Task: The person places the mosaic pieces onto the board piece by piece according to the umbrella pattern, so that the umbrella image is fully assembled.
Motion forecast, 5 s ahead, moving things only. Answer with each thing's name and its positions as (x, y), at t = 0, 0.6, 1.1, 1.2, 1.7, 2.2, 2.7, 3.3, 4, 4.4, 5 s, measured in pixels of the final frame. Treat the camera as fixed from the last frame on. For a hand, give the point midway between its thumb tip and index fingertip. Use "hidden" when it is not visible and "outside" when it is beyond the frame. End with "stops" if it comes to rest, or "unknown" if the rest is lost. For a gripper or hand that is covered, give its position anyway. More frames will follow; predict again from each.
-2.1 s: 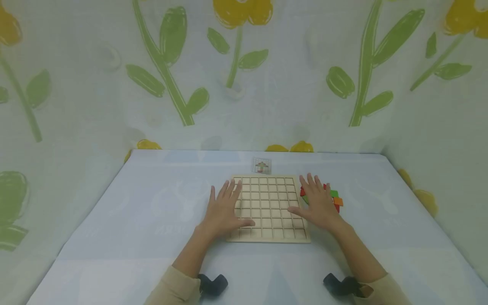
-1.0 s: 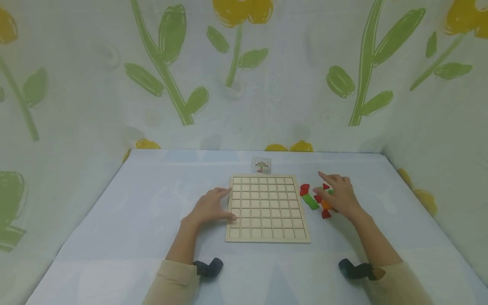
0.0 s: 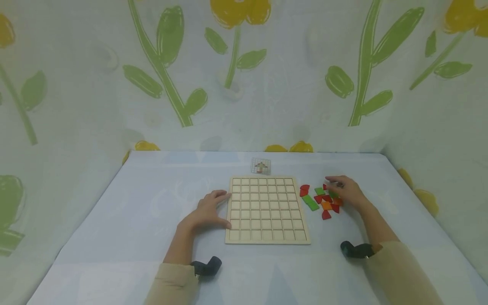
red triangle mosaic piece: (325, 187) (324, 185) (324, 186) (325, 185) (319, 184) (312, 185) (300, 185) (290, 187) (277, 189) (271, 188) (265, 187)
right hand: (326, 183) (323, 186) (324, 185) (324, 184) (319, 184) (310, 185) (300, 186) (289, 187) (275, 189) (269, 189) (262, 189)

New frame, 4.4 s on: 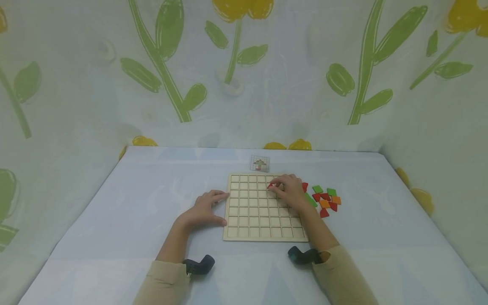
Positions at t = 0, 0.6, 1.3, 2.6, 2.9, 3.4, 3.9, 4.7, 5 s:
right hand: (268, 187) (261, 187) (260, 186) (277, 186) (283, 185) (295, 183) (304, 183) stops

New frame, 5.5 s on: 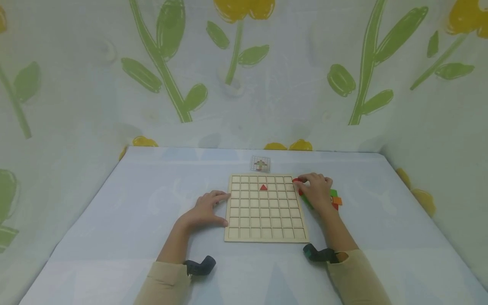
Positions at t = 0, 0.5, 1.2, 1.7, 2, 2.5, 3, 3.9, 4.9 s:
red quarter-circle mosaic piece: (297, 180) (289, 182) (276, 183) (266, 186) (259, 191) (255, 194) stops
right hand: (297, 181) (289, 183) (273, 185) (263, 188) (256, 193) (252, 195) (253, 196) (261, 194) (280, 191)

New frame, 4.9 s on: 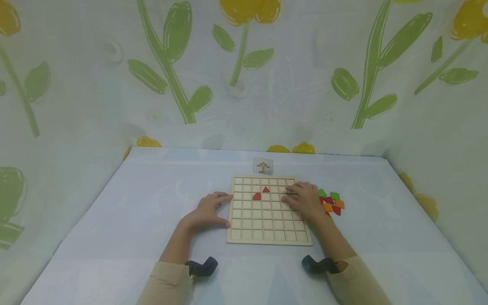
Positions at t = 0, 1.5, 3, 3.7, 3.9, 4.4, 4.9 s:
red quarter-circle mosaic piece: hidden (305, 192) (302, 188) (289, 191) (285, 192) (280, 195) (277, 195)
right hand: (283, 193) (303, 191) (299, 188) (285, 193) (282, 194) (275, 196) (273, 197)

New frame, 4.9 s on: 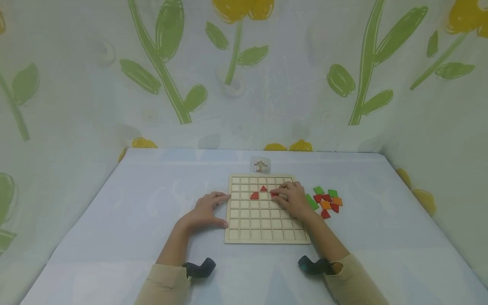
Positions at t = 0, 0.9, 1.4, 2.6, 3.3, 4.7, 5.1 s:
right hand: (271, 196) (268, 196) (268, 195) (268, 196) (272, 195) (285, 193) (296, 194)

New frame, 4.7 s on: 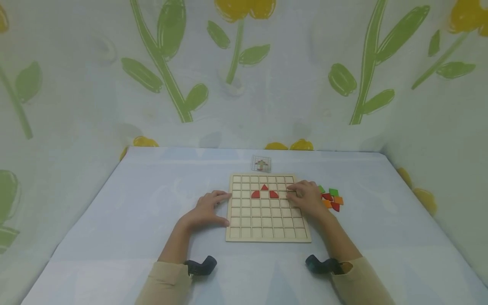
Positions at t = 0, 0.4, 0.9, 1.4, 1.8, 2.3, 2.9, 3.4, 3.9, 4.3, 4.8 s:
red quarter-circle mosaic piece: (319, 197) (319, 197) (319, 197) (318, 197) (318, 196) (316, 192) (304, 193) (293, 197) (286, 201) stops
right hand: (286, 192) (297, 193) (315, 195) (320, 197) (320, 196) (315, 193) (301, 196) (289, 200) (282, 203) (280, 203) (291, 196)

